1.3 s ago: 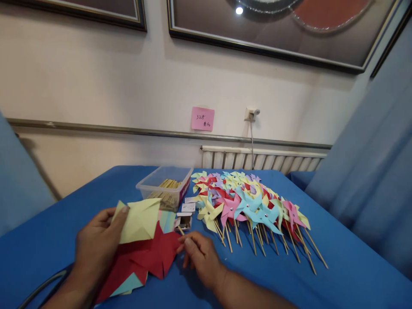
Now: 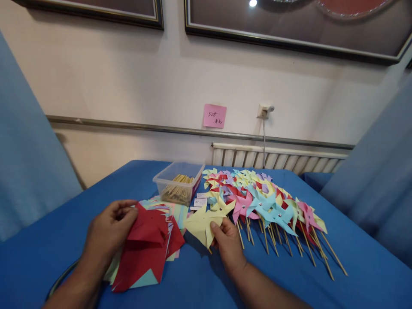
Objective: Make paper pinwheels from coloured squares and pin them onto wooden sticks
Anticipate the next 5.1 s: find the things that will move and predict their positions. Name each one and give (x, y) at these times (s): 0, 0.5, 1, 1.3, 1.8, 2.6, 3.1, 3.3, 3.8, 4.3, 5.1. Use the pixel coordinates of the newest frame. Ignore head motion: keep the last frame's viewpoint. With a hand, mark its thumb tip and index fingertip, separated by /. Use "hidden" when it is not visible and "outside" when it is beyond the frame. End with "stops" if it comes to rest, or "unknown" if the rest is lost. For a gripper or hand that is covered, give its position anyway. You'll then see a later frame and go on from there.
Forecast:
pale yellow pinwheel paper: (204, 226) (202, 227) (203, 226) (211, 212) (198, 225) (208, 227) (209, 224) (209, 224) (205, 228) (198, 240) (195, 224)
red paper square: (143, 245) (149, 246) (154, 229) (147, 232) stops
left hand: (139, 210)/(138, 206) (128, 278)/(156, 245) (148, 254)/(158, 236) (206, 239)/(203, 229) (199, 218)/(203, 218) (195, 218)/(202, 210) (189, 217)/(196, 205) (194, 222)/(199, 210) (189, 214)/(195, 207) (203, 230)/(200, 228) (196, 222)/(197, 214)
right hand: (210, 221)/(213, 230) (208, 225)/(209, 230) (209, 223)/(209, 229) (216, 218)/(214, 221) (210, 222)/(205, 228) (218, 217)/(216, 212) (217, 218)/(219, 212) (216, 219)/(218, 213) (213, 221)/(214, 215) (211, 233)/(211, 215) (203, 247)/(196, 243)

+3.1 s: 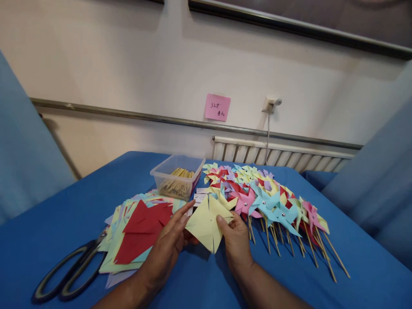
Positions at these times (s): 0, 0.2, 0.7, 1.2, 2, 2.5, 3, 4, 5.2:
pale yellow pinwheel paper: (209, 222) (209, 222) (205, 227) (197, 239) (195, 223) (196, 224) (196, 228) (194, 217) (196, 224)
left hand: (188, 215)/(195, 202) (194, 221)/(199, 207) (188, 212)/(194, 204) (203, 230)/(200, 226) (196, 221)/(197, 211) (199, 226)/(197, 221) (203, 230)/(198, 228) (193, 219)/(195, 208) (202, 227)/(206, 219)
right hand: (218, 217)/(219, 209) (217, 218)/(219, 211) (214, 220)/(215, 213) (211, 232)/(212, 213) (203, 247)/(195, 243) (206, 240)/(203, 241) (204, 235)/(207, 239) (218, 235)/(213, 220) (210, 237)/(207, 239)

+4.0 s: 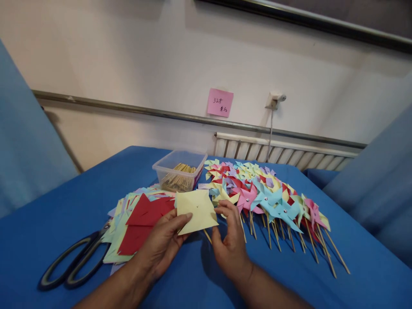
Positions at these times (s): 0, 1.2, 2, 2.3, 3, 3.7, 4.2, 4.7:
pale yellow pinwheel paper: (196, 210) (198, 217) (198, 219) (199, 219) (203, 223) (209, 220) stops
left hand: (195, 213)/(197, 202) (203, 221)/(208, 212) (204, 221)/(210, 220) (208, 227)/(210, 220) (206, 226)/(205, 222) (208, 225)/(213, 223) (209, 224)/(213, 228) (207, 224)/(206, 233)
right hand: (219, 229)/(215, 214) (211, 230)/(208, 233) (209, 234)/(208, 238) (210, 232)/(208, 237) (214, 220)/(215, 211) (213, 218)/(215, 209) (213, 218)/(214, 211) (213, 217)/(211, 213)

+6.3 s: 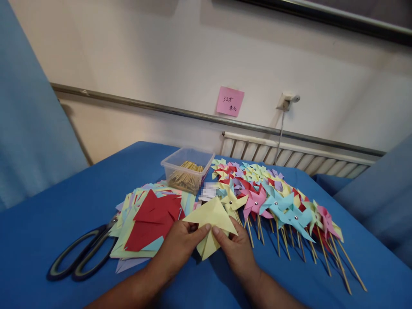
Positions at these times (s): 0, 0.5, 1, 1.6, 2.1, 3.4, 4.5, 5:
pale yellow pinwheel paper: (212, 223) (200, 215) (205, 220) (207, 220) (207, 222) (217, 224) (209, 220) (211, 221)
left hand: (215, 225)/(216, 227) (203, 212)/(211, 209) (212, 223)/(214, 225) (213, 223)/(213, 228) (215, 227)/(215, 224) (217, 225)/(221, 222) (208, 220)/(210, 221) (212, 223)/(207, 232)
right hand: (215, 227)/(214, 217) (212, 242)/(209, 228) (216, 233)/(217, 237) (218, 229)/(218, 235) (217, 230)/(219, 237) (220, 220)/(226, 213) unknown

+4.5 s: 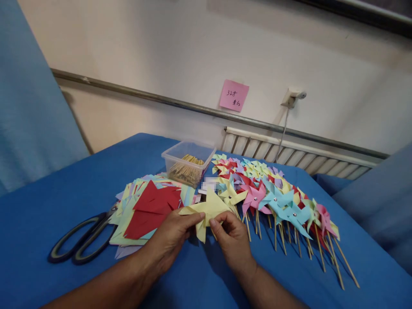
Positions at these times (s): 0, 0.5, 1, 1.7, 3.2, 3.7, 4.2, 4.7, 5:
pale yellow pinwheel paper: (207, 212) (210, 214) (210, 216) (216, 218) (205, 211) (207, 215) (207, 215) (207, 217) (209, 225)
left hand: (207, 212)/(208, 214) (210, 216)/(205, 224) (211, 217)/(206, 217) (212, 216)/(209, 209) (208, 212)/(209, 213) (212, 216)/(211, 221) (211, 217)/(209, 223) (212, 218)/(211, 217) (217, 230)/(217, 223)

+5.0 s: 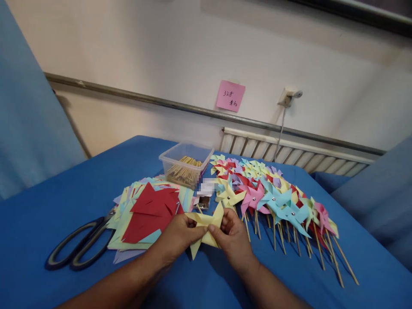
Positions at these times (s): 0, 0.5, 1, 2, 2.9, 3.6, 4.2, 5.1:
pale yellow pinwheel paper: (207, 227) (186, 194) stops
small cardboard pin box: (203, 201) (203, 201) (203, 201) (197, 206) (196, 210) (197, 214) (196, 216) (198, 211)
left hand: (216, 232)/(216, 224) (193, 201)/(193, 198) (185, 194)/(184, 194) (185, 195)/(185, 192) (188, 197)/(191, 193) stops
right hand: (209, 224)/(214, 215) (218, 213)/(218, 211) (204, 217)/(203, 213) (205, 203)/(201, 202) (203, 216)/(199, 215) (202, 217)/(204, 212) (209, 215)/(209, 209) (204, 212)/(212, 208)

